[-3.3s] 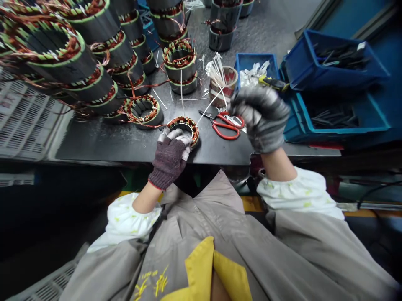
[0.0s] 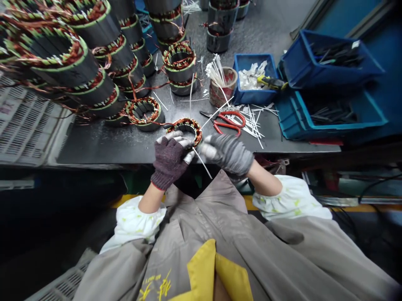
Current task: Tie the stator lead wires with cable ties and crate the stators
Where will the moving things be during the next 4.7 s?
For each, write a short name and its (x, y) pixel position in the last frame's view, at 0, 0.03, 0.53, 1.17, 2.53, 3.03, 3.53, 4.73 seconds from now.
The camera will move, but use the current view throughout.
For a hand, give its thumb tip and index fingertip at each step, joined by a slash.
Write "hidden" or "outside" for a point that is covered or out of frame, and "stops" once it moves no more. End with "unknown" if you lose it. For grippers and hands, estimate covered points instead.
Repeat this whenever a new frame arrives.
copper-wound stator: (186, 134) (186, 134) (188, 131) (187, 140) (183, 135) (182, 134) (182, 135) (135, 100)
red-handled scissors: (225, 122) (225, 122) (225, 122) (232, 127) (216, 133) (213, 146) (241, 121) (259, 117)
white cable tie: (202, 163) (203, 168) (212, 150) (220, 129) hidden hidden hidden hidden
left hand: (191, 153)/(191, 143) (190, 153)/(191, 144) (192, 154)/(189, 153) (176, 151)/(172, 139) (183, 147)/(181, 149) (166, 138)/(169, 133) (196, 151)/(190, 137) (189, 75)/(183, 66)

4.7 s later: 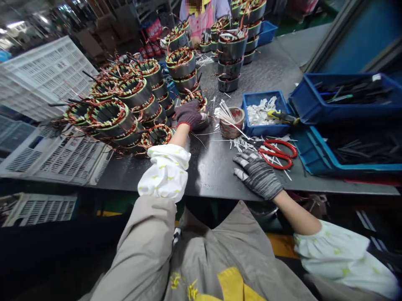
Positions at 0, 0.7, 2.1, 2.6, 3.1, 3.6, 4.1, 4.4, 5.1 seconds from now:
copper-wound stator: (196, 105) (210, 174) (205, 170) (203, 173) (204, 170) stops
white cable tie: hidden hidden hidden hidden (261, 144) (226, 188) (211, 177) (216, 177) (217, 180)
left hand: (205, 115)/(200, 108) (222, 190)/(217, 176) (207, 185)/(208, 171) (203, 185)/(209, 179) (207, 183)/(210, 176) (207, 182)/(211, 174) (208, 177)/(208, 166) (209, 178)/(213, 170) (210, 181)/(213, 173)

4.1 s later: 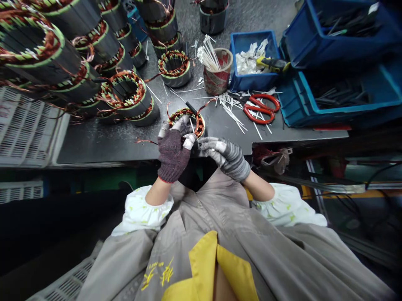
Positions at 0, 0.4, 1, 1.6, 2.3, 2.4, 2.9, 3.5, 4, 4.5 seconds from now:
copper-wound stator: (187, 125) (187, 125) (187, 125) (185, 125) (185, 125) (186, 125) (185, 123) (199, 134) (193, 135) (186, 135)
left hand: (191, 135)/(190, 124) (192, 137)/(196, 129) (193, 140)/(196, 132) (193, 141)/(197, 133) (195, 142)/(197, 132) (195, 140)/(196, 132) (187, 143)/(188, 138) (191, 151)/(194, 142) (196, 148)/(198, 146) (188, 155)/(199, 146)
right hand: (207, 152)/(200, 152) (199, 138)/(199, 138) (199, 136)/(201, 138) (195, 138)/(199, 138) (196, 136)/(201, 140) (203, 131)/(205, 138) (199, 132)/(195, 140) (224, 128)/(212, 120) (198, 136)/(198, 138) (216, 72)/(215, 75)

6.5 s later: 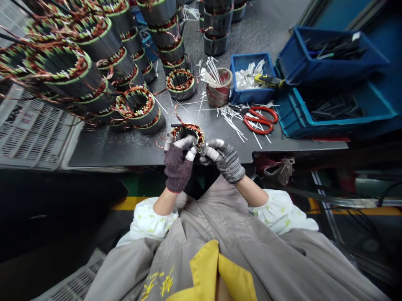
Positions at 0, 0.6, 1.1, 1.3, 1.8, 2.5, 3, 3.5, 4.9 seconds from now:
white cable tie: (198, 148) (201, 149) (201, 149) (200, 146) (198, 145) (196, 136) (211, 136) (206, 119) hidden
white cable tie: hidden hidden hidden hidden hidden hidden hidden (210, 77) (198, 149)
left hand: (193, 148)/(195, 142) (194, 151)/(198, 145) (195, 153)/(199, 145) (194, 154)/(198, 145) (195, 151)/(197, 145) (197, 152)/(198, 149) (180, 152)/(183, 154) (191, 156)/(194, 150) (188, 151)/(191, 145)
right hand: (202, 149)/(203, 149) (199, 148)/(202, 150) (197, 150)/(197, 151) (193, 151)/(197, 151) (193, 145)/(200, 150) (187, 133)/(187, 135) (189, 145)/(189, 147) (214, 86)/(214, 85) (213, 166)/(204, 171)

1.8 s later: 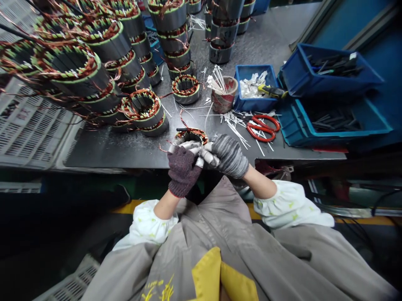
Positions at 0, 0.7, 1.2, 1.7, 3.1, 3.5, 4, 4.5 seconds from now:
white cable tie: (202, 150) (201, 141) (215, 142) (211, 125) hidden hidden hidden hidden
white cable tie: hidden hidden hidden (218, 84) (204, 155) (205, 159) (197, 150) (202, 154)
left hand: (200, 157)/(202, 150) (202, 157)/(202, 154) (184, 157)/(188, 158) (196, 161)/(198, 156) (192, 156)/(195, 149) (192, 156)/(196, 149) (191, 153)/(191, 139) (196, 149)/(196, 146)
right hand: (200, 151)/(205, 156) (194, 138)/(193, 140) (194, 150)/(193, 152) (221, 93)/(221, 92) (219, 173)/(210, 177) (221, 178)/(210, 181) (207, 163)/(197, 163) (206, 152)/(208, 151)

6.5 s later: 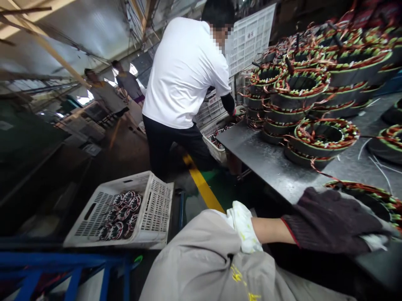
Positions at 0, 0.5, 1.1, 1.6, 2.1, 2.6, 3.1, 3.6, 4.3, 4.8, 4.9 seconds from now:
copper-wound stator: (367, 205) (362, 205) outside outside (388, 208) (379, 204) (378, 203) (362, 199) (335, 108) (321, 112) (321, 112)
copper-wound stator: (389, 144) (389, 144) (389, 144) (389, 144) (389, 144) (389, 144) (389, 144) (389, 144) (389, 144) outside outside
left hand: (383, 238)/(387, 228) (365, 233)/(364, 220) (386, 231)/(373, 228) (368, 222)/(382, 219) (370, 214)/(360, 213) (367, 214)/(361, 213) (364, 199)/(363, 200) (376, 234)/(381, 213) (360, 134)/(346, 120) outside outside

